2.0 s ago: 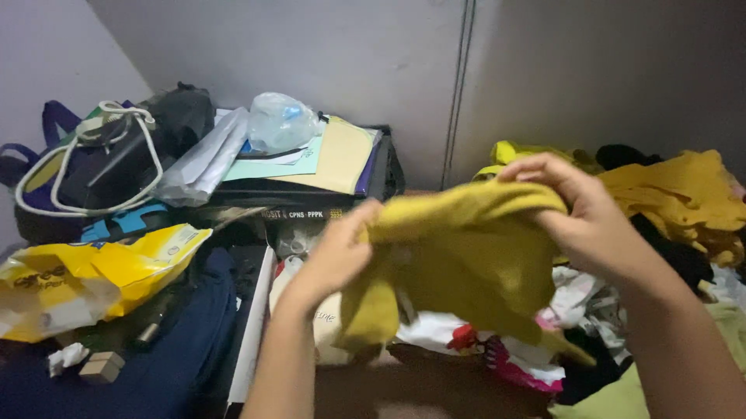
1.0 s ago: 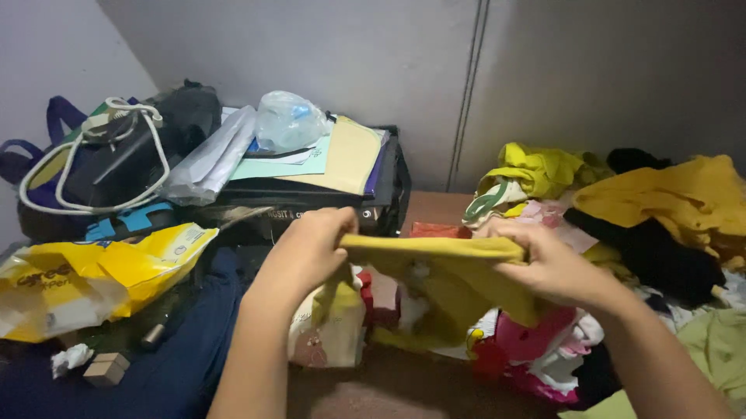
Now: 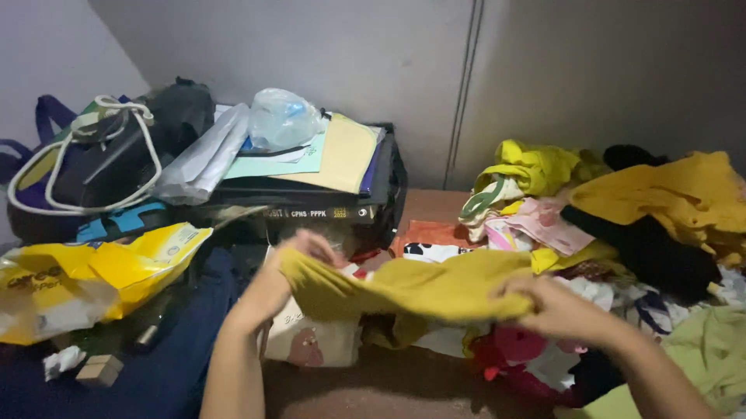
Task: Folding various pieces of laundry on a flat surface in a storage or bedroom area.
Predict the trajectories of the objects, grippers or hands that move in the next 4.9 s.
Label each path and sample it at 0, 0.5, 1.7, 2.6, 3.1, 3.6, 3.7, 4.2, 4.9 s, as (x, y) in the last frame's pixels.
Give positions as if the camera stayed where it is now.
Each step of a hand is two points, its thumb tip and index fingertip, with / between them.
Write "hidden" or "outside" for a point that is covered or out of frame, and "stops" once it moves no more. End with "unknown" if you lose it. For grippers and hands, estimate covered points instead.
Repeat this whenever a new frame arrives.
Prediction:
mustard yellow small shirt: (410, 291) (434, 325) (432, 308) (448, 310) (446, 311) (442, 308) (443, 308) (447, 309) (435, 381)
left hand: (307, 239)/(328, 265) (336, 333)/(343, 344) (386, 344)/(358, 310) (364, 309)/(360, 301) (371, 335)/(359, 321) (360, 335)/(362, 325) (360, 336)/(363, 329) (374, 349)/(381, 322) (367, 389)/(365, 388)
right hand: (517, 316)/(493, 295) (518, 390)/(512, 370) (480, 299)/(474, 272) (392, 257)/(384, 266) (476, 228)/(477, 212) (507, 316)/(504, 311) (509, 329)/(509, 314) (500, 364)/(487, 338) (502, 414)/(496, 414)

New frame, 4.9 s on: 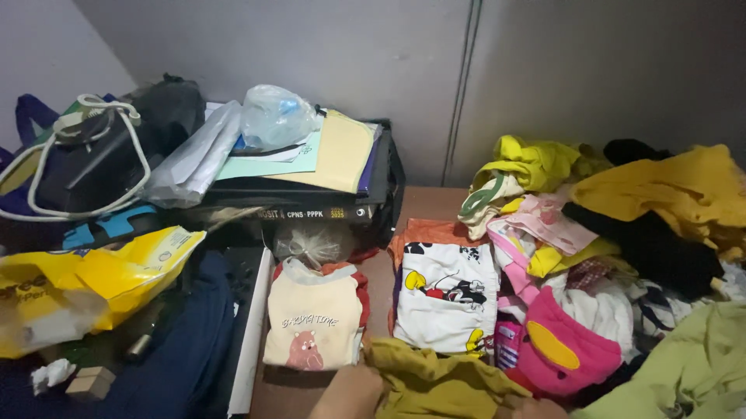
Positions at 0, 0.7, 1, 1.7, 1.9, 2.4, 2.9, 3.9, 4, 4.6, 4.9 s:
mustard yellow small shirt: (441, 384) (439, 382) (441, 386) (441, 395) (440, 400) (442, 408) (451, 413) (423, 414) (423, 418) outside (426, 416)
left hand: (371, 395)/(369, 395) (396, 345)/(392, 322) (392, 338)/(390, 318) (396, 345)/(386, 330) (392, 345)/(385, 330) (368, 361)/(374, 346) (415, 396)/(392, 381) (399, 391)/(395, 389) (401, 394)/(394, 387) (404, 399)/(400, 381) (399, 383)/(397, 382)
right hand: (509, 416)/(503, 416) (497, 364)/(497, 329) (495, 355)/(500, 342) (510, 371)/(505, 352) (513, 374)/(512, 355) (531, 401)/(521, 386) (535, 418)/(521, 406) (424, 370)/(415, 377) (426, 369)/(419, 369) (427, 402)/(425, 380) (452, 406)/(450, 383)

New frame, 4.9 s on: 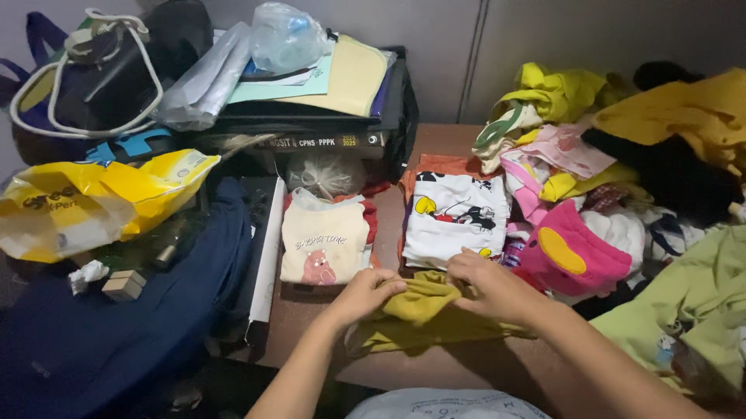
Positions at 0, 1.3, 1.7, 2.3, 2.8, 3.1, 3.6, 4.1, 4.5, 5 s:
mustard yellow small shirt: (429, 314) (448, 317) (452, 314) (479, 226) (485, 228) (463, 223) (428, 223) (421, 241) (401, 216) (320, 210)
left hand: (405, 288)/(403, 290) (408, 304)/(399, 292) (400, 277)/(396, 276) (418, 199)/(413, 200) (450, 246)/(458, 218) (445, 244)/(447, 192) (390, 205)/(404, 214) (394, 217)/(385, 209) (372, 196)/(371, 208) (300, 207)/(315, 211)
right hand: (453, 305)/(453, 285) (519, 313)/(513, 292) (519, 317)/(515, 306) (548, 206)/(546, 201) (537, 215)/(568, 203) (485, 198)/(506, 178) (394, 241)/(395, 221) (432, 240)/(443, 228) (407, 207)/(421, 186) (324, 256)/(299, 220)

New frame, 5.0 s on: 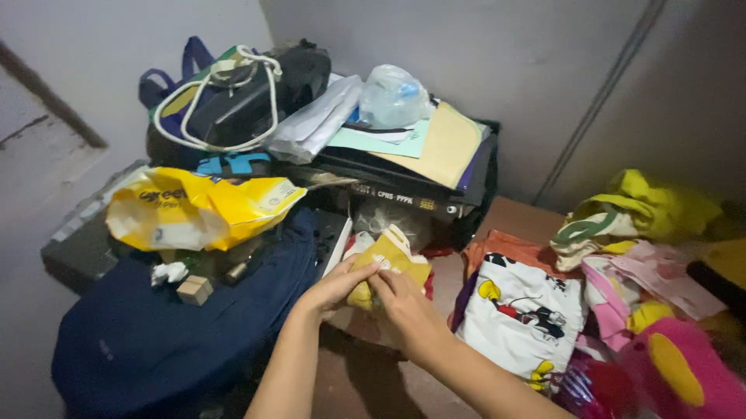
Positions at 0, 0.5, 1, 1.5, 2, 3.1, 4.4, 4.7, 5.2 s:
mustard yellow small shirt: (389, 265) (385, 275) (392, 285) (407, 282) stops
bright yellow cartoon-print dress: (648, 317) (648, 317) (648, 317) (648, 317) (648, 317) (727, 289) outside (659, 320) (587, 289)
hot pink duck-face garment: (685, 375) (685, 375) (685, 375) (685, 375) (653, 340) (686, 402) (686, 414) stops
left hand: (374, 259)/(383, 263) (364, 275)/(369, 258) (401, 276)/(396, 254) (480, 272)/(476, 230) (639, 297)/(640, 257) (675, 250)/(709, 254) (737, 299)/(721, 285) (636, 215)/(650, 222) (494, 208)/(488, 193)
right hand: (386, 317)/(373, 276) (383, 346)/(360, 301) (405, 335)/(393, 305) (489, 305)/(487, 287) (696, 338)/(722, 316) (724, 346)/outside outside outside/(733, 252) (721, 279)/(696, 266)

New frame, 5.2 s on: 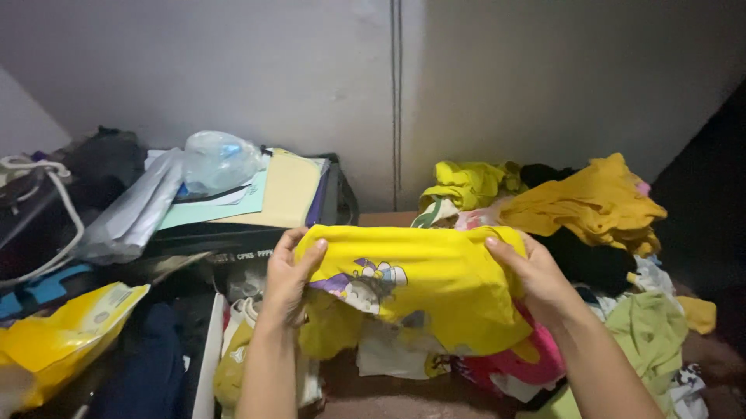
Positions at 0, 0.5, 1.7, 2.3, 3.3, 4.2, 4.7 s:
bright yellow cartoon-print dress: (414, 285) (409, 298) (395, 297) (386, 314) (380, 265) (382, 231) (396, 312)
left hand: (322, 245)/(317, 232) (343, 261)/(332, 231) (292, 244)/(288, 239) (291, 253)/(285, 248) (236, 227)/(222, 209) (229, 199)/(229, 177) (267, 345)/(272, 316)
right hand: (490, 240)/(480, 234) (481, 241)/(487, 212) (498, 279)/(498, 260) (469, 299)/(484, 311) (522, 239)/(515, 223) (550, 184)/(546, 155) (543, 329)/(528, 312)

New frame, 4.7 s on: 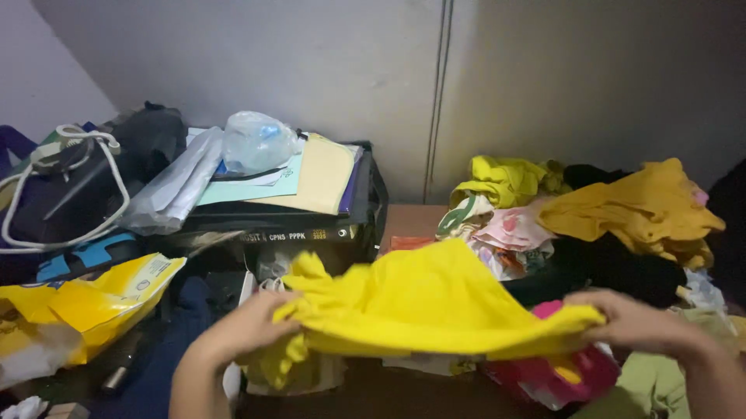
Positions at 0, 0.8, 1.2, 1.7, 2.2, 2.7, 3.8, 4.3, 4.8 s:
bright yellow cartoon-print dress: (425, 303) (416, 338) (398, 340) (400, 312) (397, 325) (401, 335) (398, 338) (399, 316) (389, 315)
left hand: (298, 325)/(303, 297) (311, 335)/(295, 327) (308, 288)/(293, 279) (268, 254)/(248, 243) (304, 365)/(265, 329) (299, 384)/(276, 380) outside (229, 361)/(251, 344) (278, 346)/(264, 330)
right hand: (575, 331)/(560, 313) (521, 346)/(511, 326) (453, 270)/(474, 258) (501, 226)/(506, 228) (487, 338)/(487, 322) (518, 368)/(508, 353) (570, 376)/(559, 354) (544, 314)/(536, 296) (511, 299)/(509, 265)

